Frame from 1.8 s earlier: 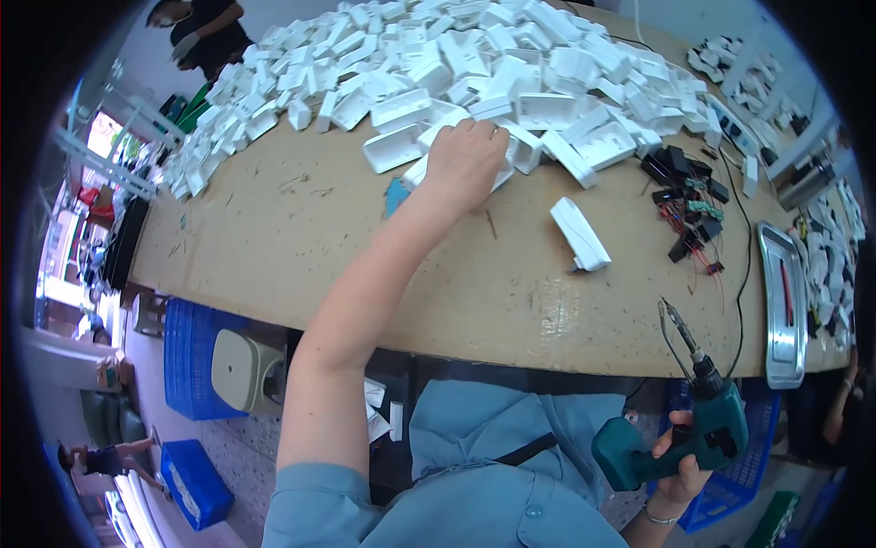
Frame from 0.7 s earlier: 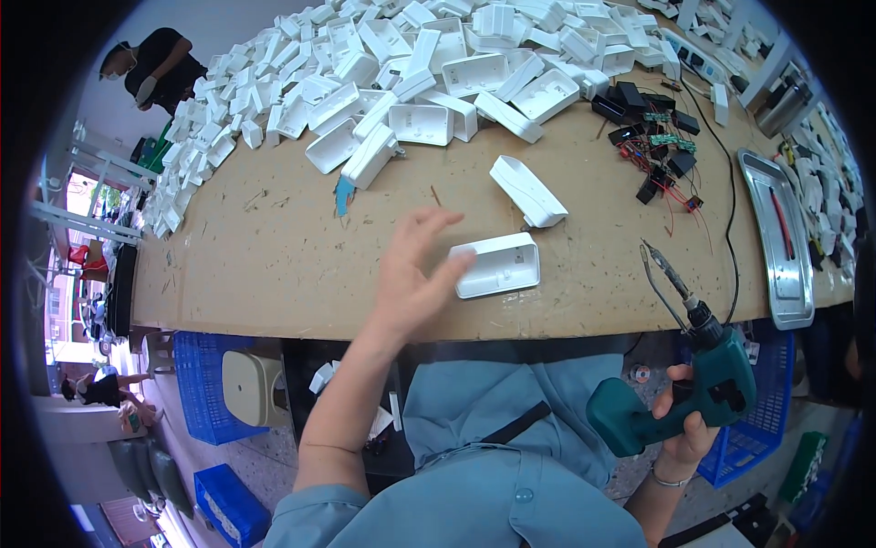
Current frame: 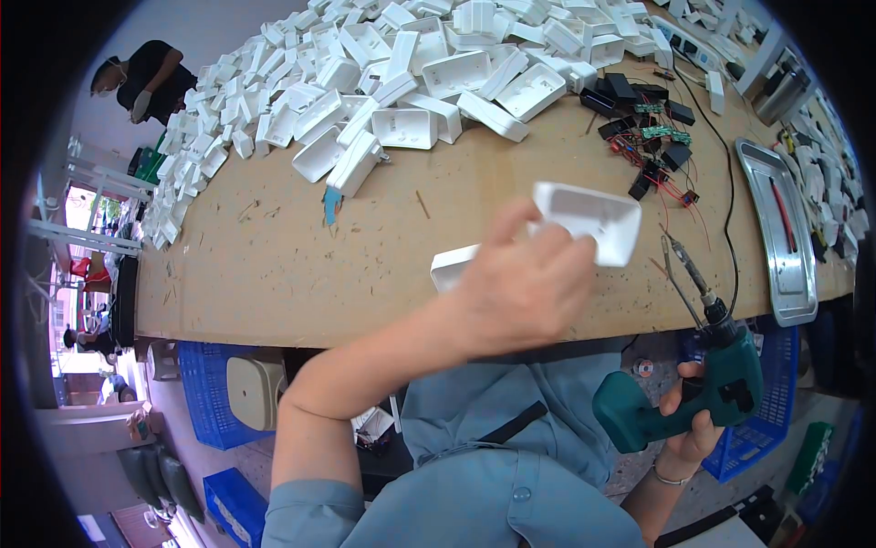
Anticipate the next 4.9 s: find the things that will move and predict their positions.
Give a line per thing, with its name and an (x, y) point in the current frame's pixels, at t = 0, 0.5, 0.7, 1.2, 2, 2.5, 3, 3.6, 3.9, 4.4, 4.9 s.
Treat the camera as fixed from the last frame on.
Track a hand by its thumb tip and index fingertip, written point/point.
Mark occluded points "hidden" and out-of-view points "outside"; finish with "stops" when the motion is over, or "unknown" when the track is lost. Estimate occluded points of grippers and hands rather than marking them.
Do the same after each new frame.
white plastic casing: (456, 267) (456, 267) (456, 267) (465, 209) (524, 193) stops
white plastic casing: (586, 223) (581, 264) (583, 271) (570, 263) (575, 274) stops
black battery box with wired circuit board: (641, 184) (641, 184) (641, 184) (641, 184) (641, 184) (641, 184) (575, 120) (545, 148) (558, 119) (586, 89) (505, 217)
black battery box with wired circuit board: hidden hidden hidden hidden hidden hidden (637, 152) (602, 174) (598, 200) (637, 193) (637, 193)
left hand: (562, 268)/(569, 264) (576, 317)/(585, 304) (565, 332)/(581, 315) (450, 208)/(446, 187) (567, 309)/(593, 241) (627, 194)/(624, 159) (557, 117)/(552, 97) (532, 145)/(544, 129) (533, 110)/(558, 102) (557, 75)/(576, 63) (497, 206)/(507, 191)
right hand: (704, 419)/(706, 355) (703, 430)/(710, 361) (701, 430)/(707, 362) (703, 425)/(708, 355) (710, 417)/(710, 359) (713, 411)/(714, 358) (716, 402)/(714, 350) (717, 411)/(716, 355) (717, 409)/(716, 353) stops

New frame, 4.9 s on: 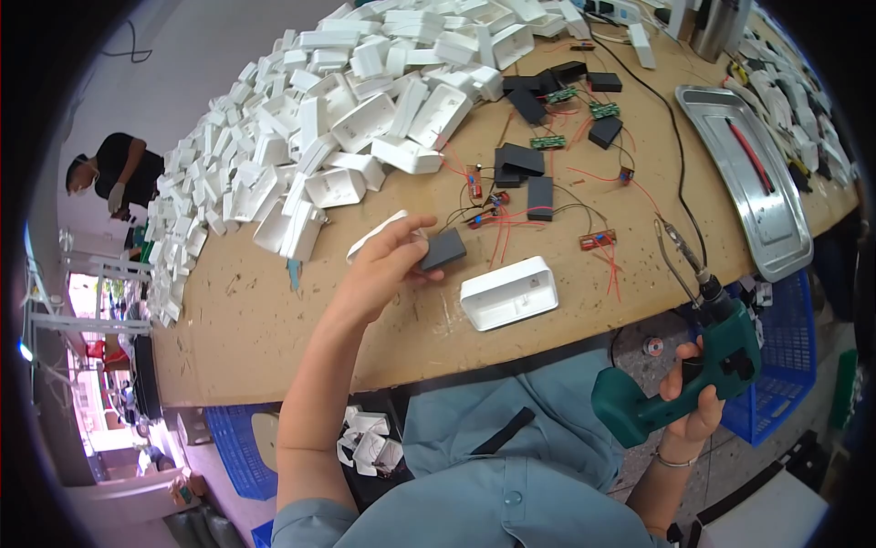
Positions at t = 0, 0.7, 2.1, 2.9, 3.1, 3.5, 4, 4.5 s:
black battery box with wired circuit board: (441, 249) (438, 258) (477, 199) (465, 214) (464, 216) (464, 217) (472, 214) (482, 209)
black battery box with wired circuit board: (523, 159) (523, 159) (474, 159) (464, 175) stops
left hand: (424, 244)/(437, 223) (482, 175)/(468, 164) (439, 163)/(439, 167) (447, 212)/(446, 192) (446, 195)/(447, 196) (437, 217)/(434, 210) (459, 222)/(462, 196) (470, 218)/(469, 203)

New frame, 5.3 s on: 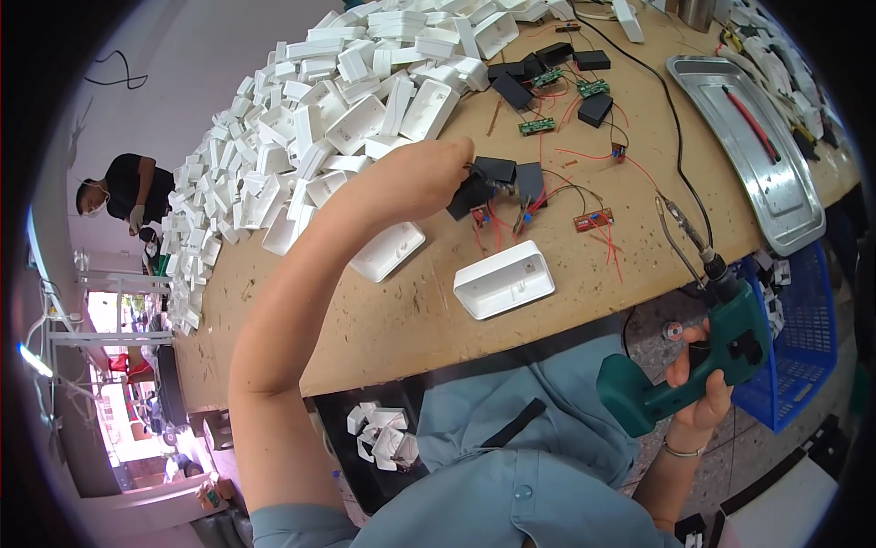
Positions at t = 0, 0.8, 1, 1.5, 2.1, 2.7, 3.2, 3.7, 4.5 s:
green soldering gun: (732, 336) (736, 340) (737, 337) (740, 343) (718, 328) (667, 331) (647, 310) (628, 286) (693, 337)
black battery box with wired circuit board: (468, 197) (413, 158) (440, 117) (367, 79) (377, 331) (358, 343) (371, 332) (383, 334) (397, 338)
black battery box with wired circuit board: (494, 170) (495, 161) (475, 143) (502, 170) stops
black battery box with wired circuit board: hidden (463, 160) (514, 139) stops
left hand: (457, 174)/(449, 170) (435, 131)/(433, 136) (432, 78)/(441, 86) (379, 29)/(391, 35) (375, 305)/(377, 300) (419, 301)/(404, 292) (450, 343)/(454, 330) (471, 342)/(477, 331) (507, 338)/(506, 327)
right hand: (719, 376)/(708, 312) (724, 379)/(713, 317) (724, 376)/(713, 316) (724, 382)/(715, 318) (711, 376)/(686, 304) (661, 386)/(630, 308) (643, 362)/(613, 289) (628, 322)/(595, 267) (680, 389)/(655, 310)

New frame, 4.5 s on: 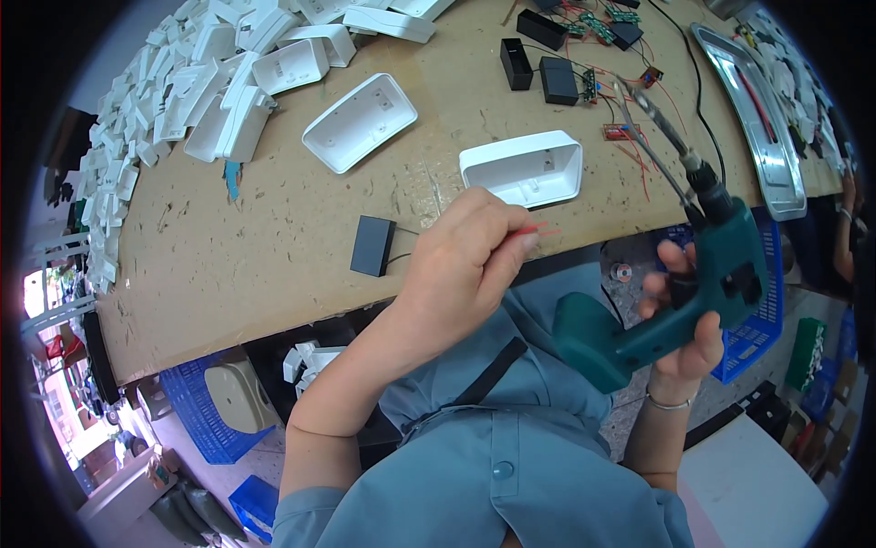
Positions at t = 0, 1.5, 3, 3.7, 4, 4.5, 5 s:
green soldering gun: (727, 270) (667, 336) (662, 316) (664, 319) (663, 320) (664, 318) (674, 343)
left hand: (530, 246)/(531, 232) (530, 178)/(518, 177) (533, 180)/(520, 182) (534, 177)/(523, 168) (533, 177)/(521, 168) (533, 177)/(521, 169) (529, 180)/(519, 175)
right hand: (716, 320)/(682, 238) (627, 371)/(634, 310) (616, 354)/(634, 307) (609, 364)/(642, 302) (609, 363)/(639, 303) (612, 362)/(643, 298) (621, 387)/(648, 315)

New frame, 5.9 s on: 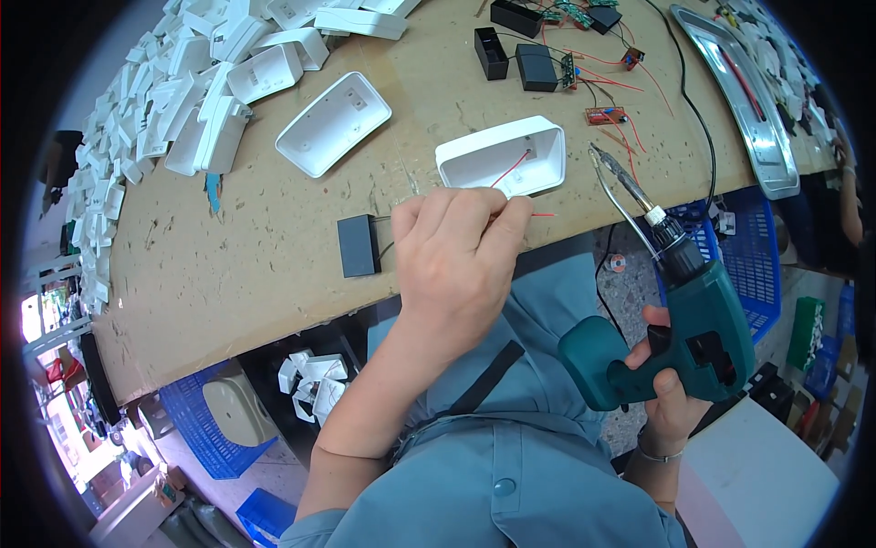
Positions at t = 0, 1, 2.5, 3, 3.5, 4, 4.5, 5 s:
green soldering gun: (708, 329) (679, 324) (674, 295) (673, 293) (672, 293) (672, 297) (669, 301) (721, 318)
left hand: (505, 236)/(516, 210) (507, 168)/(502, 160) (503, 162)/(501, 157) (504, 163)/(500, 159) (503, 162)/(499, 158) (499, 160)/(502, 157) (500, 159)/(503, 156) (498, 162)/(495, 150)
right hand: (666, 375)/(682, 297) (642, 371)/(649, 295) (630, 341)/(635, 276) (621, 337)/(635, 294) (616, 339)/(636, 285) (621, 347)/(643, 273) (617, 352)/(639, 277) (682, 375)/(693, 284)

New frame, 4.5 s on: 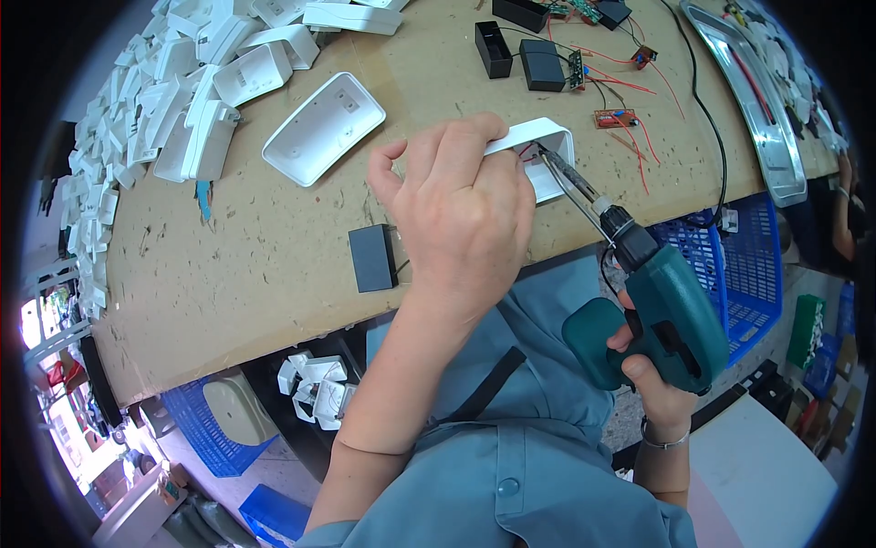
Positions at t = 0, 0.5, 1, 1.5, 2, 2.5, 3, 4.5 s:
green soldering gun: (676, 315) (728, 336) (759, 330) (822, 329) (793, 309) (767, 312) (758, 304) (742, 279)
white plastic casing: (323, 129) (323, 129) (323, 129) (323, 129) (323, 129) (339, 124) (470, 162) (464, 163)
white plastic casing: (521, 163) (523, 158) (448, 182) (274, 397) (322, 361) hidden hidden hidden
black battery box with wired circuit board: (372, 258) (372, 258) (322, 368) (305, 415) hidden hidden hidden hidden
left hand: (505, 164)/(508, 161) (503, 167)/(499, 154) (429, 201)/(424, 187) (273, 406)/(273, 393) (324, 375)/(319, 363) (327, 123)/(321, 98) (471, 171)/(464, 124) (289, 145)/(280, 125)
right hand: (622, 368)/(647, 288) (686, 393)/(701, 297) (741, 378)/(740, 292) (793, 378)/(795, 280) (766, 370)/(764, 271) (743, 367)/(737, 267) (735, 359)/(727, 265) (726, 341)/(706, 246)

